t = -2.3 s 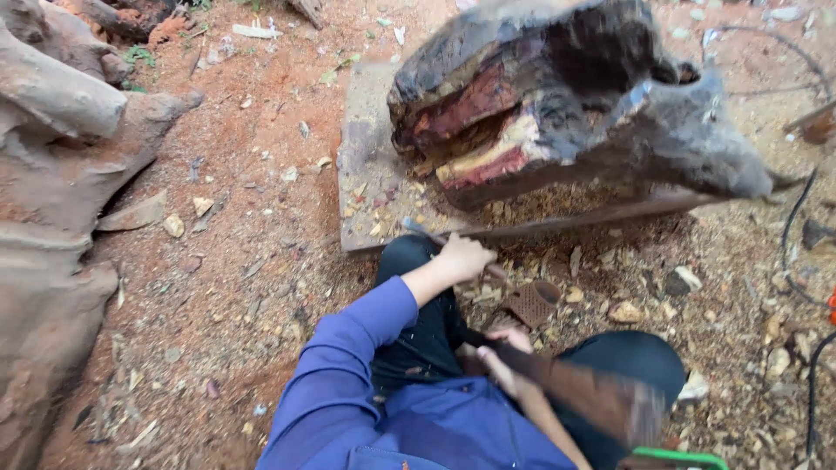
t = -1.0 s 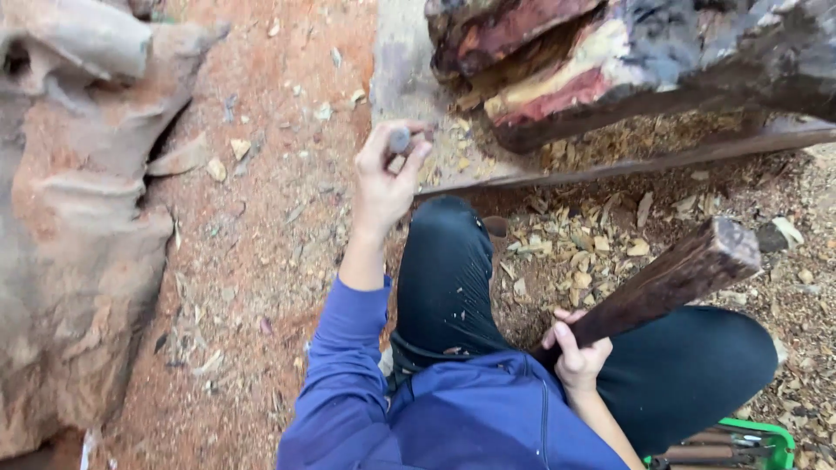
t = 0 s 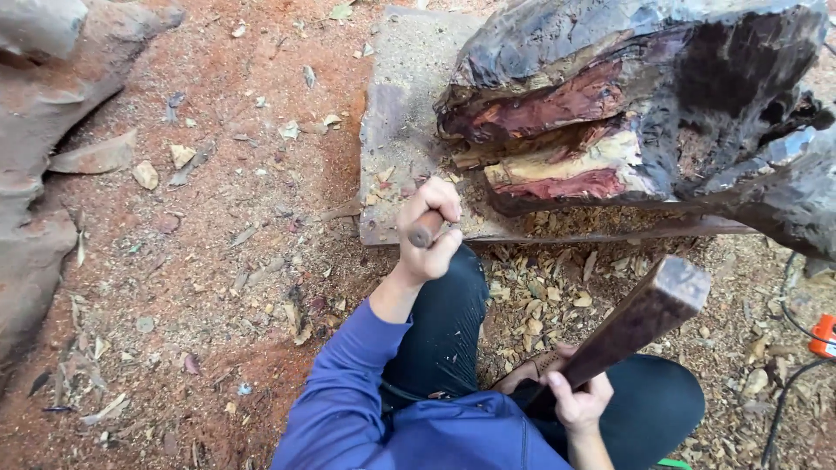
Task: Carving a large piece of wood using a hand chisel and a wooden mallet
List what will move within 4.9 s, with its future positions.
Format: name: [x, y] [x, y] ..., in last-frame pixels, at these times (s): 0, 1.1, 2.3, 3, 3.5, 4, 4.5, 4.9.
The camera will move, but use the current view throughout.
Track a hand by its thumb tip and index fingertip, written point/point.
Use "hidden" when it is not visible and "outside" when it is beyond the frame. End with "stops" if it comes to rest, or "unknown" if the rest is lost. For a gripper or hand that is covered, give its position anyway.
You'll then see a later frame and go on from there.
wooden-handled chisel: [431, 222] [493, 211] [478, 209] [499, 218] [420, 208] [438, 186] [397, 188] [439, 212]
long dark wooden mallet: [620, 334] [480, 274] [467, 330] [491, 291] [496, 317] [589, 340] [558, 319] [531, 332]
left hand: [455, 233]/[451, 222] [521, 200]/[509, 216] [516, 181]/[510, 199] [527, 196]/[516, 215] [444, 181]/[445, 180] [440, 179]/[447, 192] [411, 187]/[403, 179] [449, 208]/[458, 205]
right hand: [549, 373]/[562, 346] [527, 347]/[541, 315] [529, 381]/[542, 341] [525, 371]/[539, 339] [526, 383]/[533, 352] [553, 390]/[562, 366] [535, 366]/[539, 351] [525, 401]/[524, 375]

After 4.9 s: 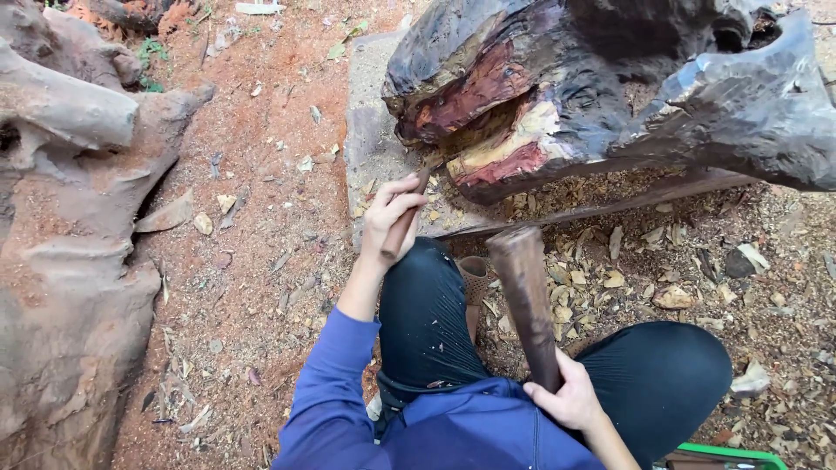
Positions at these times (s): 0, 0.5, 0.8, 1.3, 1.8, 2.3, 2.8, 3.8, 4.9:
wooden-handled chisel: [410, 209] [434, 194] [424, 196] [423, 188] [441, 201] [438, 194] [445, 205] [427, 180] [464, 187]
long dark wooden mallet: [533, 320] [457, 264] [441, 263] [427, 330] [462, 357] [454, 266] [451, 274] [466, 320] [507, 259]
left hand: [420, 205]/[427, 201] [445, 188]/[448, 183] [441, 185]/[445, 184] [437, 182]/[445, 181] [451, 189]/[453, 185] [446, 184]/[452, 182] [460, 195]/[464, 195] [443, 170]/[446, 167] [475, 177]/[483, 176]
right hand: [530, 390]/[529, 363] [494, 305]/[500, 282] [479, 300]/[489, 278] [470, 326]/[478, 301] [496, 326]/[498, 300] [490, 287]/[500, 271] [484, 302]/[494, 280] [506, 290]/[509, 281] [540, 265]/[545, 256]

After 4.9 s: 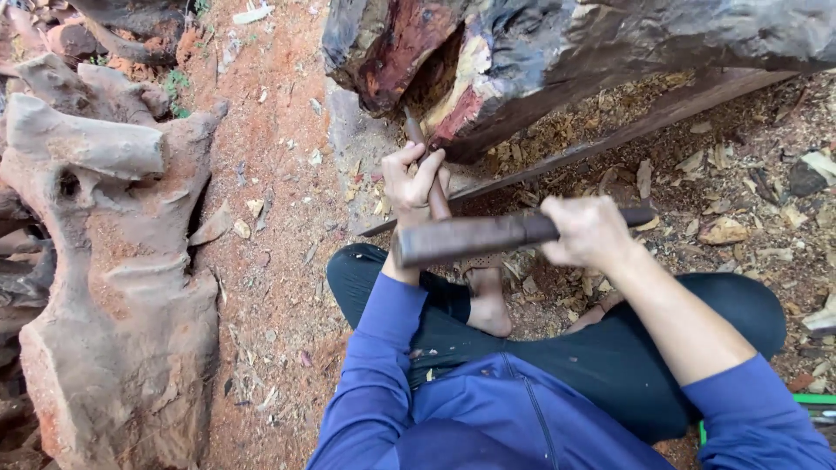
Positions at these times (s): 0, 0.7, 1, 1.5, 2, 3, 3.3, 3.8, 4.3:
long dark wooden mallet: [509, 231] [487, 301] [482, 309] [482, 231] [480, 270] [529, 275] [524, 279] [498, 283] [503, 229]
left hand: [437, 157]/[444, 154] [428, 153]/[432, 147] [426, 151]/[429, 145] [432, 152]/[433, 145] [425, 170]/[428, 161] [440, 167]/[445, 156] [440, 161]/[441, 150] [429, 154]/[429, 141] [431, 159]/[435, 147]
right hand: [547, 231]/[551, 221] [513, 258]/[521, 245] [512, 257]/[517, 252] [522, 242]/[526, 225] [521, 253]/[524, 241] [547, 236]/[553, 226] [547, 236]/[548, 229] [540, 248]/[539, 237] [543, 237]/[548, 224]

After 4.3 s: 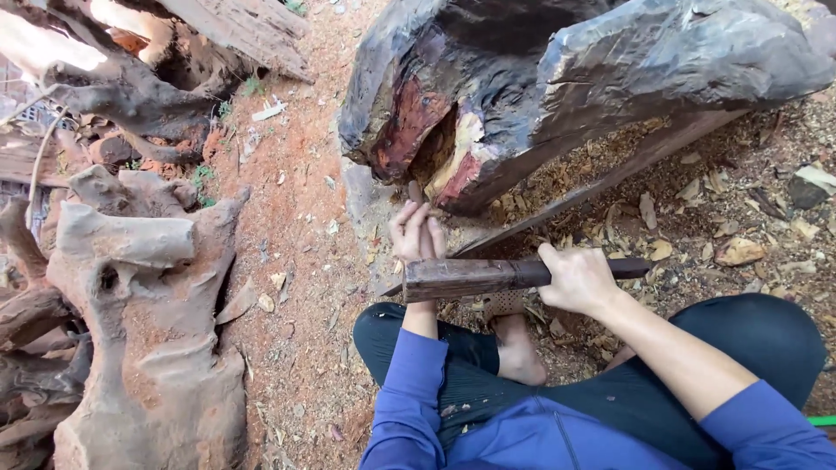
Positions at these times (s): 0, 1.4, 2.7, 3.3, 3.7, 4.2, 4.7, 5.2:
wooden-handled chisel: [421, 222] [419, 217] [418, 204] [420, 214] [437, 222] [439, 211] [436, 211] [430, 230]
long dark wooden mallet: [509, 274] [497, 267] [491, 266] [492, 271] [521, 330] [529, 277] [516, 329] [521, 287]
left hand: [431, 217]/[433, 206] [432, 206]/[434, 197] [430, 195]/[433, 185] [436, 226]/[439, 217] [458, 213]/[457, 207] [457, 203]/[454, 194] [449, 202]/[445, 189] [445, 225]/[442, 213]
right hand: [549, 279]/[552, 265] [539, 275]/[544, 257] [533, 273]/[538, 256] [532, 290]/[535, 265] [538, 285]/[540, 274] [566, 250]/[568, 242] [544, 282]/[542, 268] [564, 277]/[554, 256]

